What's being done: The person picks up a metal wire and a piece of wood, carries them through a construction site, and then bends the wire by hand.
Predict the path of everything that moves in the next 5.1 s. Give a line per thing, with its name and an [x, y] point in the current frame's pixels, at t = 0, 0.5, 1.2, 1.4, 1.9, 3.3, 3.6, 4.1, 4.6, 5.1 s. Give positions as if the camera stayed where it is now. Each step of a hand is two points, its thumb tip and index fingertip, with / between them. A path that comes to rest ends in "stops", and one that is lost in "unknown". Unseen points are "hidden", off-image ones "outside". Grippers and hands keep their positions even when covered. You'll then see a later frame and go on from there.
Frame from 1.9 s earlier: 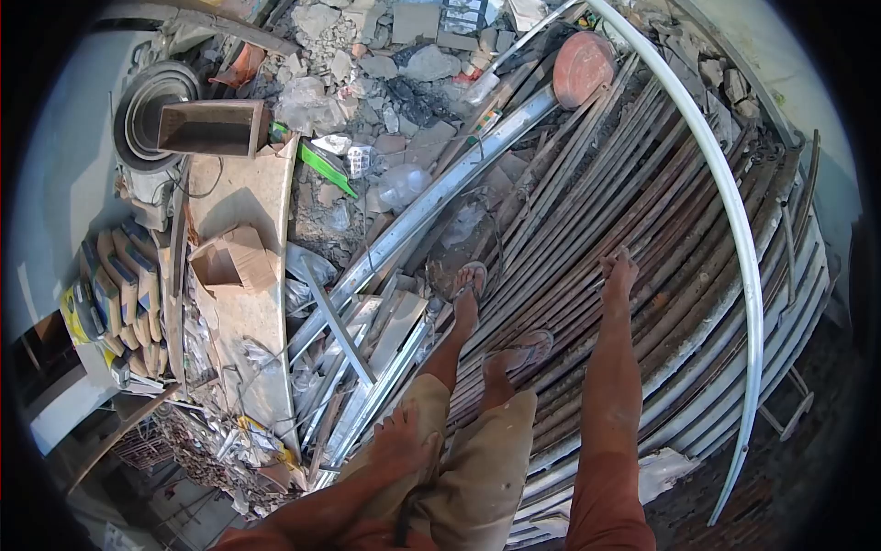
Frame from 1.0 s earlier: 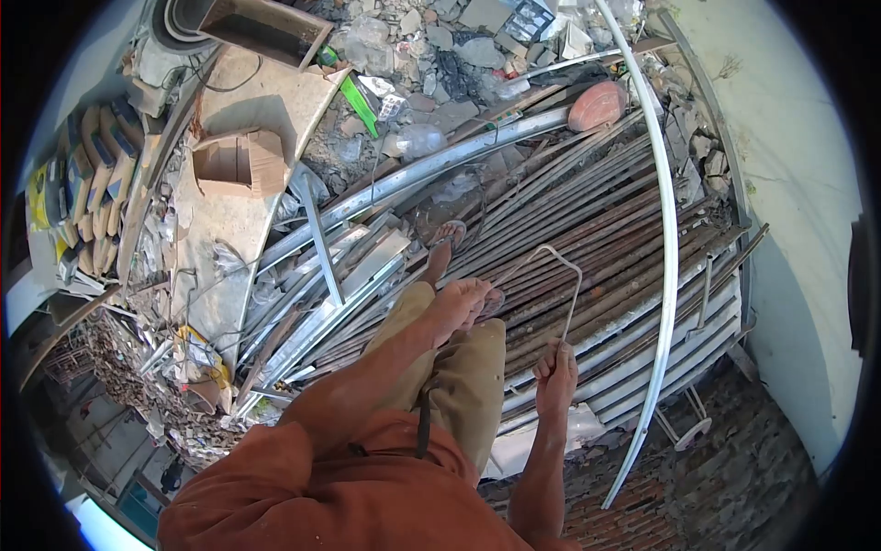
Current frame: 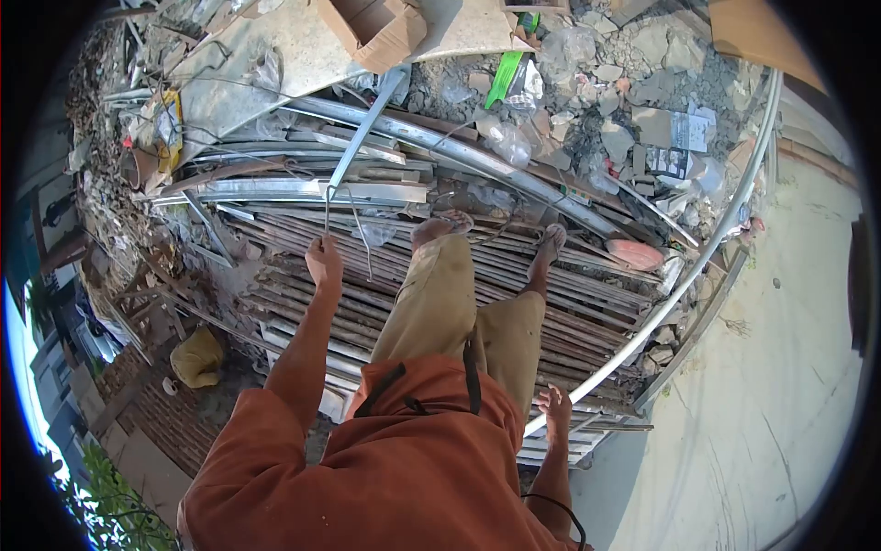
hook-shaped bent metal wire: [337, 207] [370, 351] [453, 320] [456, 320] [464, 322] [461, 307] [461, 309] [457, 307] [417, 318] [301, 395]
dark looped wire: [493, 220] [493, 220] [493, 220] [493, 220] [470, 227] [482, 159] [482, 160] [507, 165] [463, 189] [453, 295]
pale wavy wire: hidden hidden hidden hidden [541, 242] [535, 237] [528, 233] [528, 258] [481, 308] [469, 385]
left hand: [326, 231]/[335, 238] [375, 376]/[387, 375] [461, 344]/[469, 347] [462, 345]/[468, 347] [468, 347]/[473, 349] [460, 299]/[464, 301] [460, 313]/[465, 316] [459, 334]/[463, 337] [426, 333]/[439, 339] [307, 409]/[335, 393]
right hand: [552, 385]/[549, 380] [661, 283]/[655, 279] [528, 250]/[527, 245] [506, 245]/[501, 238] [495, 246]/[501, 241] [532, 194]/[531, 201] [537, 205]/[543, 214] [557, 187]/[560, 196] [538, 225]/[542, 239] [471, 321]/[490, 334]

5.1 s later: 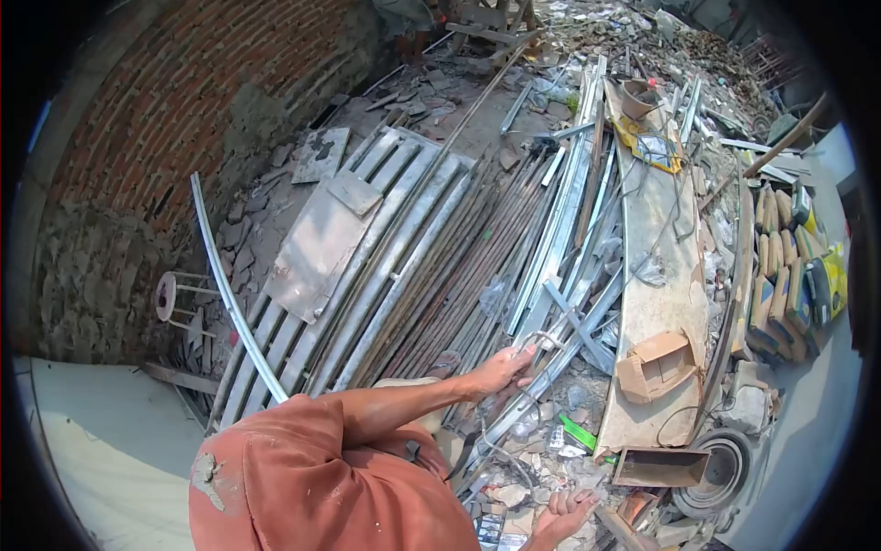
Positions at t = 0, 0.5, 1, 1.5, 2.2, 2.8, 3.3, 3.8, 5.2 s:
hook-shaped bent metal wire: [540, 339] [458, 291] [482, 287] [539, 317] [562, 381] [570, 407] [499, 221] [617, 334] [592, 544]
dark looped wire: [509, 420] [462, 400] hidden hidden [458, 450] [445, 444] [527, 451] [535, 443] hidden
pale wavy wire: [502, 461] [480, 459] [444, 453] [474, 484] [472, 496] [469, 507] [512, 411] [567, 433] hidden
left hand: [532, 345]/[528, 368] [453, 268]/[449, 300] [440, 323]/[426, 352] [494, 337]/[471, 369] [522, 374]/[488, 395] [533, 407]/[490, 419] [501, 242]/[506, 282] [537, 357]/[493, 386] outside/[600, 546]
right hand: [600, 494]/[583, 496] [612, 460]/[594, 477] [593, 465]/[588, 496] [571, 506]/[561, 523] [534, 522]/[530, 543] [503, 477]/[508, 499] [563, 502]/[554, 518] [618, 460]/[588, 463] outside/[565, 541]

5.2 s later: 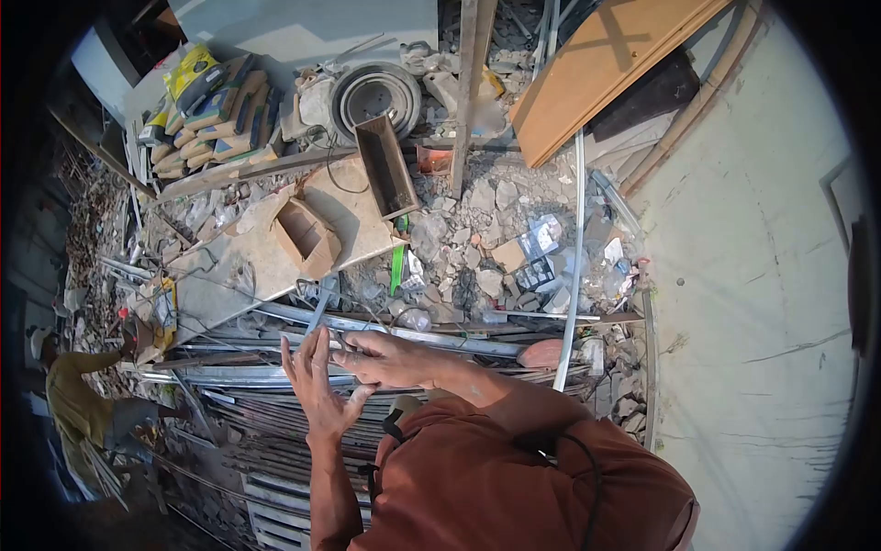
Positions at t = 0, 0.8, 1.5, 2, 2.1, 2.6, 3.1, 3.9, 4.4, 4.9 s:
hook-shaped bent metal wire: [319, 344] [330, 342] [301, 395] [271, 385] [268, 396] [281, 385] [355, 326] [497, 310] [522, 240] [458, 240]
dark looped wire: hidden [347, 321] [316, 335] [320, 316] [363, 310] [549, 303] [629, 314] [637, 353] [570, 323] [507, 296]
pale wavy wire: hidden [384, 346] [356, 393] [361, 409] [379, 401] [412, 382] [448, 360] [535, 329] [551, 325] [592, 312]
left hand: [379, 381]/[322, 329] [326, 373]/[350, 390] [265, 399]/[301, 408] [255, 388]/[277, 399] [259, 392]/[280, 405] [270, 385]/[295, 395] [357, 308]/[348, 333] [511, 290]/[466, 305] [528, 234]/[497, 249] [457, 234]/[456, 270]
right hand: [339, 357]/[345, 359] [410, 340]/[405, 341] [372, 327]/[372, 338] [380, 366]/[372, 353] [378, 364]/[377, 353] [422, 382]/[421, 372] [529, 366]/[510, 356] [552, 365]/[542, 368] [606, 341]/[594, 340] [647, 320]/[632, 316]

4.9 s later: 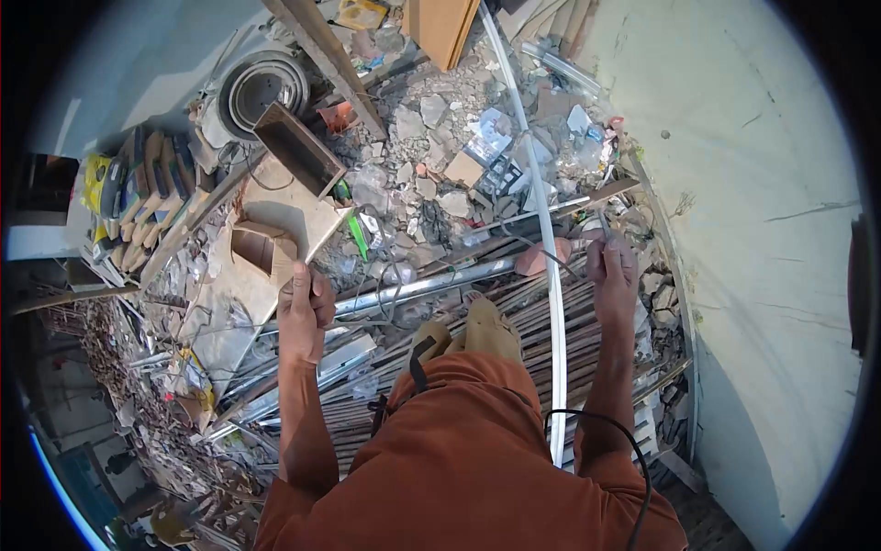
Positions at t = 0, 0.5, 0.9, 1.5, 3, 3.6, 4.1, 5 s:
hook-shaped bent metal wire: [303, 262] [319, 388] [323, 422] [395, 428] [440, 425] [439, 425] [402, 440] [305, 463]
dark looped wire: [392, 289] [332, 324] [355, 317] [387, 305] hidden [393, 302] stops
pale wavy wire: [530, 248] [376, 368] [327, 423] [403, 418] [440, 422] [439, 422] [405, 436] [309, 459]
long kinked metal wire: hidden hidden hidden [390, 350] [380, 356] [362, 373] [337, 362] [311, 408]
left hand: [298, 258]/[317, 295] [300, 388]/[336, 390] [333, 443]/[360, 448] [394, 461]/[406, 461] [441, 438]/[453, 434] [442, 436]/[454, 433] [413, 450]/[424, 446] [301, 469]/[292, 445]
right hand: [612, 237]/[589, 236] [373, 296]/[373, 301] [404, 309]/[402, 306] [383, 299]/[382, 295] [378, 360]/[373, 358] [361, 377]/[365, 371] [302, 348]/[311, 350] [297, 357]/[302, 354]

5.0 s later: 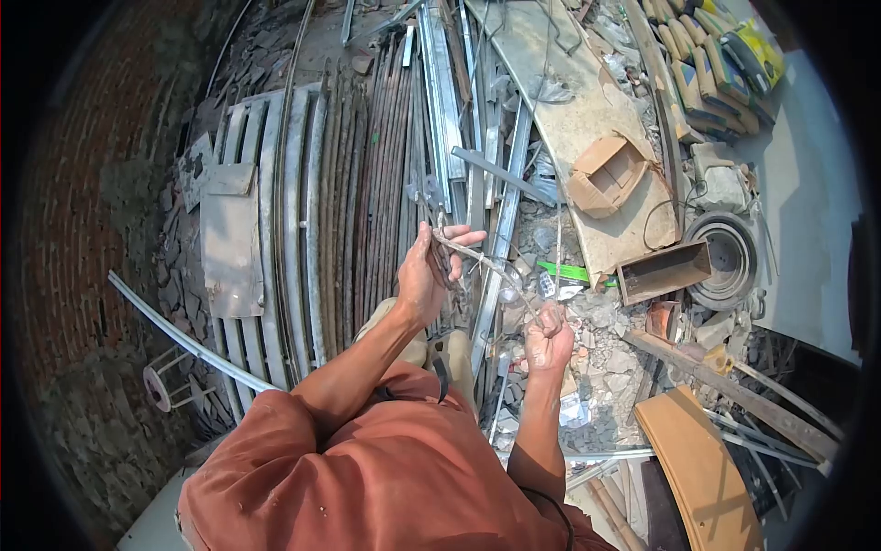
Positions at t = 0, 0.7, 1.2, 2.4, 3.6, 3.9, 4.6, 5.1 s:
hook-shaped bent metal wire: [431, 234] [330, 226] [330, 202] [250, 225] [275, 270] [306, 295] [295, 300] [185, 210]
pale wavy wire: [438, 248] [344, 248] [341, 214] hidden [277, 262] [310, 286] [307, 291] hidden
long kinked metal wire: [496, 269] [350, 264] [342, 237] hidden hidden hidden hidden hidden
left hand: [423, 220]/[466, 225] [334, 214]/[342, 241] [317, 208]/[334, 229] [251, 219]/[268, 242] [282, 272]/[304, 269] [320, 304]/[340, 299] [304, 323]/[318, 320] [215, 209]/[222, 207]
right hand: [564, 301]/[565, 318] [563, 289]/[555, 296] [565, 294]/[565, 294] [486, 230]/[482, 230] [356, 133]/[359, 132] [251, 169]/[245, 162] [242, 177]/[246, 177] [246, 184]/[247, 200]

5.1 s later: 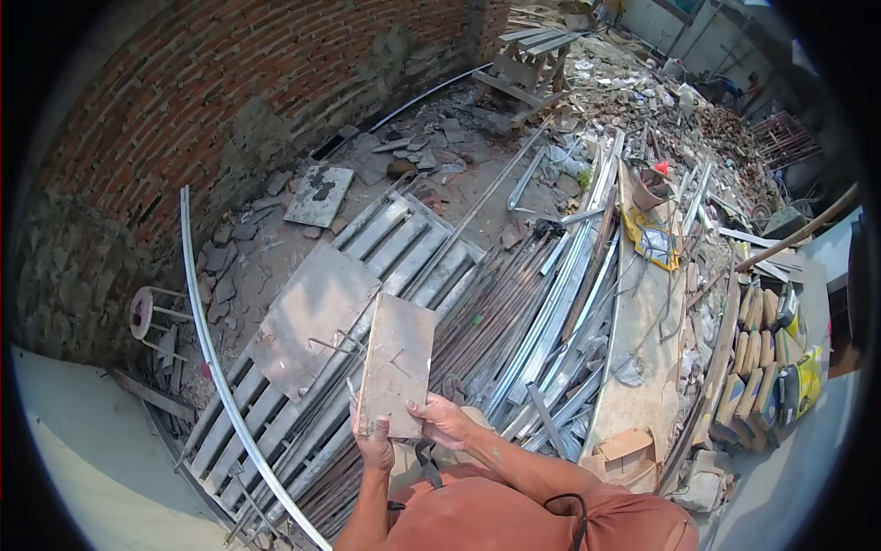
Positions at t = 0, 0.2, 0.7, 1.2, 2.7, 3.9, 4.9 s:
hook-shaped bent metal wire: [337, 361] [364, 361] [403, 384] [391, 401] hidden hidden [677, 199]
small rectangular wooden board: [396, 365] [407, 378] [424, 407] [426, 422] [585, 332] [648, 203] [716, 374]
left hand: [381, 413]/[372, 385] [390, 406]/[388, 395] [411, 439]/[406, 424] [410, 451]/[406, 438] [564, 341]/[563, 331] [637, 179]/[633, 182] [675, 192]/[672, 197]
right hand: [412, 397]/[396, 395] [424, 401]/[433, 385] [448, 397]/[458, 390] [459, 415]/[465, 411] [595, 343]/[596, 352] [656, 215]/[637, 213] [726, 376]/[716, 378]

